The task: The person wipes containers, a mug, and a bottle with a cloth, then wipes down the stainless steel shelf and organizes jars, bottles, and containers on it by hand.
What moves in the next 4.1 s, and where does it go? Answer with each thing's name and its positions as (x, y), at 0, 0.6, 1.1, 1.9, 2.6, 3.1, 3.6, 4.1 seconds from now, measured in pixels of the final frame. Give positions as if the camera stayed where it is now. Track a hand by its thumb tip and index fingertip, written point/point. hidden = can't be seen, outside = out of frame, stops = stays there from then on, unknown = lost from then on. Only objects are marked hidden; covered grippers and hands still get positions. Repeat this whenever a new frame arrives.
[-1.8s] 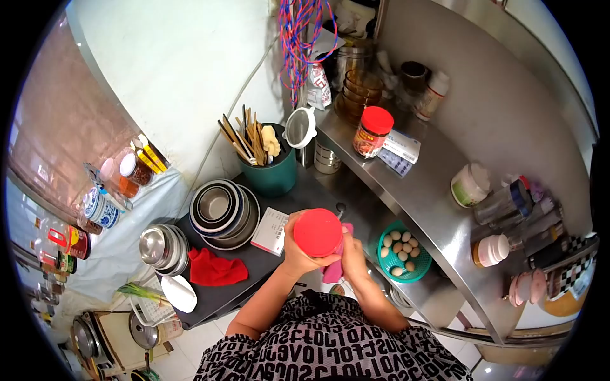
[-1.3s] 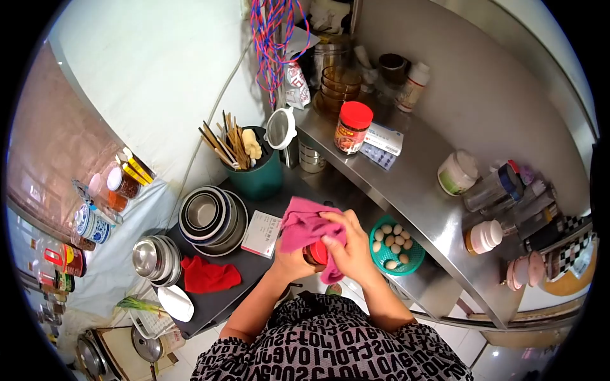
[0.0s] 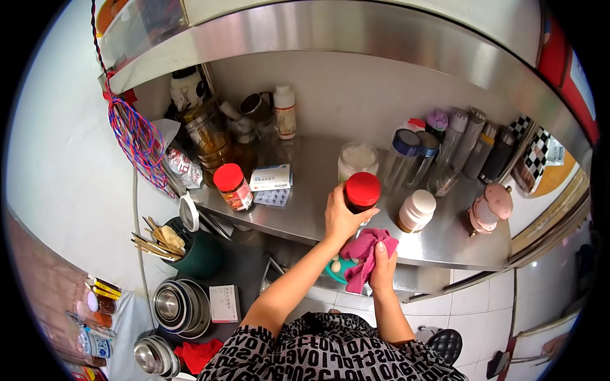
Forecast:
dark jar with red lid: (361, 194) (377, 190) stops
pink cloth: (367, 253) (371, 241) (369, 241) (350, 237) (269, 292) (249, 264) (250, 290) (217, 266)
white bottle with red label: (285, 112) (285, 112) (286, 141) (291, 231) (225, 275) (235, 273) (222, 283) (262, 300)
left hand: (376, 210)/(345, 182) (314, 105)/(308, 94) (311, 102)/(308, 90) (307, 244)/(270, 209) (212, 272)/(175, 254) (245, 287)/(218, 268) (213, 297)/(206, 274) (235, 298)/(254, 277)
right hand: (380, 241)/(369, 238) (373, 241)/(367, 234) (367, 247)/(363, 247) (366, 246)/(347, 234) (265, 278)/(245, 279) (241, 292)/(243, 269) (249, 285)/(243, 277) (228, 259)/(225, 259)

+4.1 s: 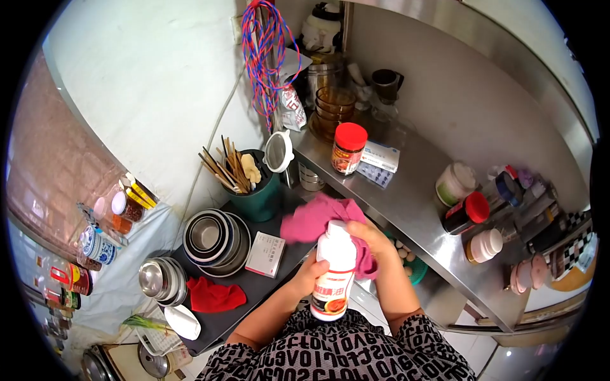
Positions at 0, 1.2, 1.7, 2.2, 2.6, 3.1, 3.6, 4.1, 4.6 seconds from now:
pink cloth: (322, 223) (329, 239) (336, 281) (337, 251) (337, 251) (325, 273) (294, 284) (299, 280) (371, 257)
white bottle with red label: (334, 271) (329, 280) (293, 258) (301, 241) (313, 259) (290, 270) (242, 281) (235, 281) (235, 281)
left hand: (325, 263)/(342, 246) (335, 277)/(324, 236) (284, 286)/(294, 224) (319, 266)/(296, 231) (325, 285)/(305, 240) (312, 286)/(278, 250) (257, 285)/(231, 275) (238, 287)/(206, 287) (378, 198)/(381, 189)
right hand: (347, 222)/(329, 218) (350, 235)/(329, 218) (317, 262)/(303, 244) (322, 270)/(333, 233) (331, 255)/(319, 233) (316, 258)/(313, 260) (291, 278)/(297, 283) (295, 276)/(301, 278) (371, 261)/(373, 256)

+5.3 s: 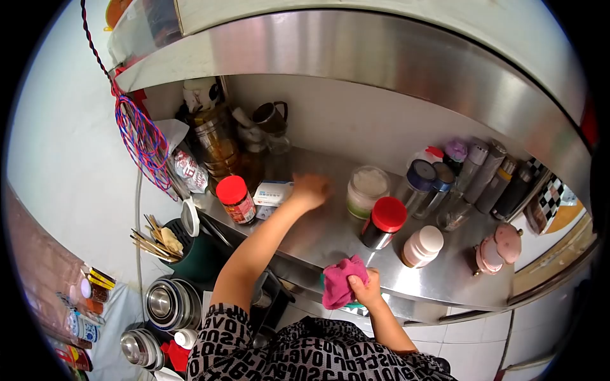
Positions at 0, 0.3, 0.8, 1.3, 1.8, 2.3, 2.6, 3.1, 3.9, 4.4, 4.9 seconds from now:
pink cloth: (341, 281) (341, 281) (339, 282) (338, 283) (314, 295) (249, 301) (250, 309) (278, 308) (228, 297) (217, 327) (234, 323)
olive and steel mug: (269, 118) (269, 118) (270, 123) (274, 114) (235, 222) (209, 295) (219, 290) (249, 282) (201, 305) (195, 300) (214, 303)
tall clear glass mug: (276, 142) (276, 142) (277, 145) (283, 143) (262, 258) (225, 313) (236, 305) (227, 279) (220, 280) stops
left hand: (330, 190)/(326, 182) (314, 147)/(310, 146) (295, 147)/(287, 143) (279, 142)/(286, 157) (238, 259)/(262, 274) (224, 321)/(233, 334) (236, 315)/(244, 323) (236, 288)/(246, 292) (207, 314)/(208, 290) (186, 307)/(196, 285) (191, 296)/(198, 286)
right hand: (345, 277)/(345, 275) (344, 279)/(343, 277) (343, 280)/(343, 276) (342, 279)/(342, 278) (330, 290)/(322, 278) (236, 309)/(248, 288) (246, 294)/(247, 283) (279, 292)/(282, 279) (231, 328)/(224, 302) (215, 316)/(210, 290) (214, 312)/(221, 287)

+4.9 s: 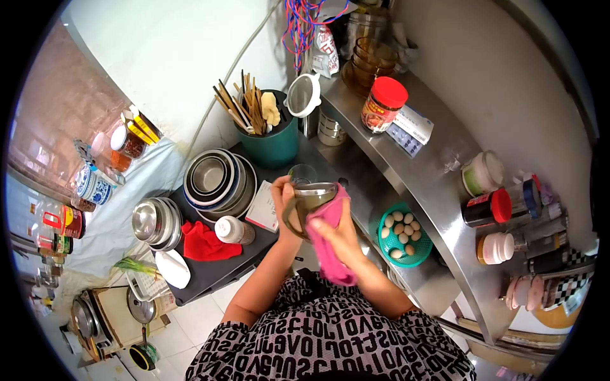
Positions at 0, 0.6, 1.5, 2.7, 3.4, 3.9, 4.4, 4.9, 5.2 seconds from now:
pink cloth: (330, 238) (343, 217) (328, 242) (343, 220) (324, 271) (298, 247) (288, 248) (334, 231) (430, 173)
olive and steel mug: (313, 205) (327, 198) (306, 199) (324, 221) (301, 240) (221, 277) (198, 259) stops
left hand: (283, 185)/(290, 176) (300, 194)/(313, 197) (286, 188)/(301, 183) (293, 199)/(303, 210) (276, 230)/(281, 225) (228, 292)/(233, 291) (208, 276)/(199, 280) (301, 226)/(303, 222) (357, 203)/(357, 199)
right hand: (314, 218)/(329, 189) (360, 178)/(334, 178) (330, 211)/(318, 207) (352, 187)/(323, 192) (313, 227)/(305, 231) (288, 219)/(284, 226) (281, 218)/(276, 226) (342, 201)/(331, 207) (463, 145)/(440, 150)

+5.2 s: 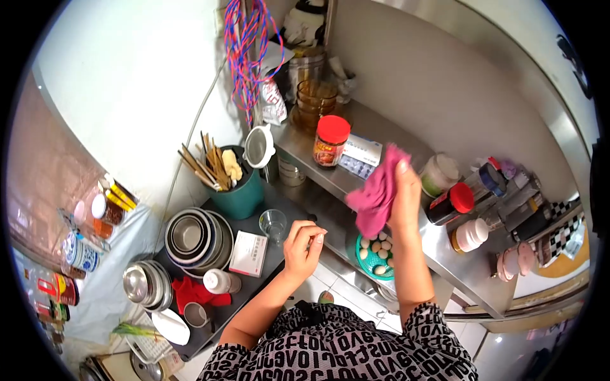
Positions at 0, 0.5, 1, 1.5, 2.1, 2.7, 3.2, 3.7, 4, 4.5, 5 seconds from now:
pink cloth: (377, 193) (382, 116) (358, 107) (361, 112) (403, 153) (307, 335) (274, 357) (229, 353) (224, 346) (179, 331) (172, 341)
grey stone mortar with pestle: (344, 84) (344, 84) (344, 84) (351, 87) (373, 106) (285, 309) (242, 348) (200, 339) (198, 326) (189, 341) (176, 349)
left hand: (322, 234)/(322, 231) (316, 224)/(316, 221) (295, 210)/(295, 209) (292, 220)/(292, 218) (296, 250)/(298, 246) (258, 304)/(270, 290) (236, 352)/(226, 345) (193, 340)/(188, 332) (194, 330)/(192, 322) (188, 342)/(188, 329) (174, 345)/(185, 340)
right hand: (402, 161)/(383, 171) (377, 73)/(379, 80) (347, 75)/(351, 81) (356, 82)/(355, 90) (402, 99)/(395, 104) (300, 308)/(297, 301) (248, 346)/(246, 334) (209, 338)/(212, 328) (203, 326)/(214, 318) (185, 348)/(178, 336) (177, 355)/(175, 338)

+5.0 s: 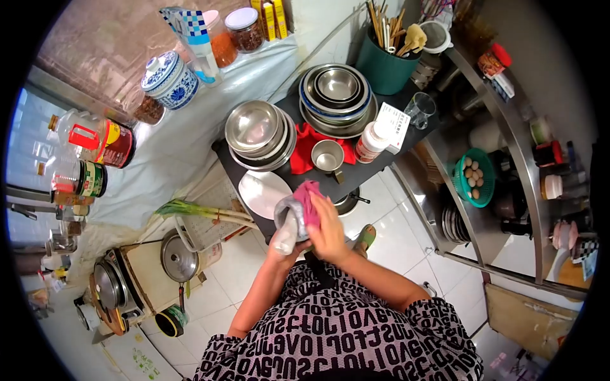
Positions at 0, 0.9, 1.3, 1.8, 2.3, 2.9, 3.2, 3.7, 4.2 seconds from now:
pink cloth: (309, 201) (321, 201) (322, 227) (346, 227) (397, 214) (489, 162) (540, 106) (529, 101) (493, 56)
grey stone mortar with pestle: (292, 220) (301, 221) (308, 198) (309, 183) (312, 183) (312, 183) (312, 183) (312, 183) hidden
left hand: (292, 212)/(300, 210) (299, 216)/(308, 211) (301, 206)/(294, 199) (299, 186)/(300, 185) (305, 210)/(303, 213) (481, 158)/(482, 152) (513, 102)/(509, 89) (488, 80)/(488, 74) (477, 69)/(477, 64)
right hand: (309, 224)/(313, 197) (321, 214)/(321, 195) (329, 205)/(323, 204) (354, 203)/(345, 203) (409, 194)/(397, 191) (488, 168)/(498, 151) (541, 114)/(547, 97) (531, 108)/(531, 109) (494, 59)/(495, 55)

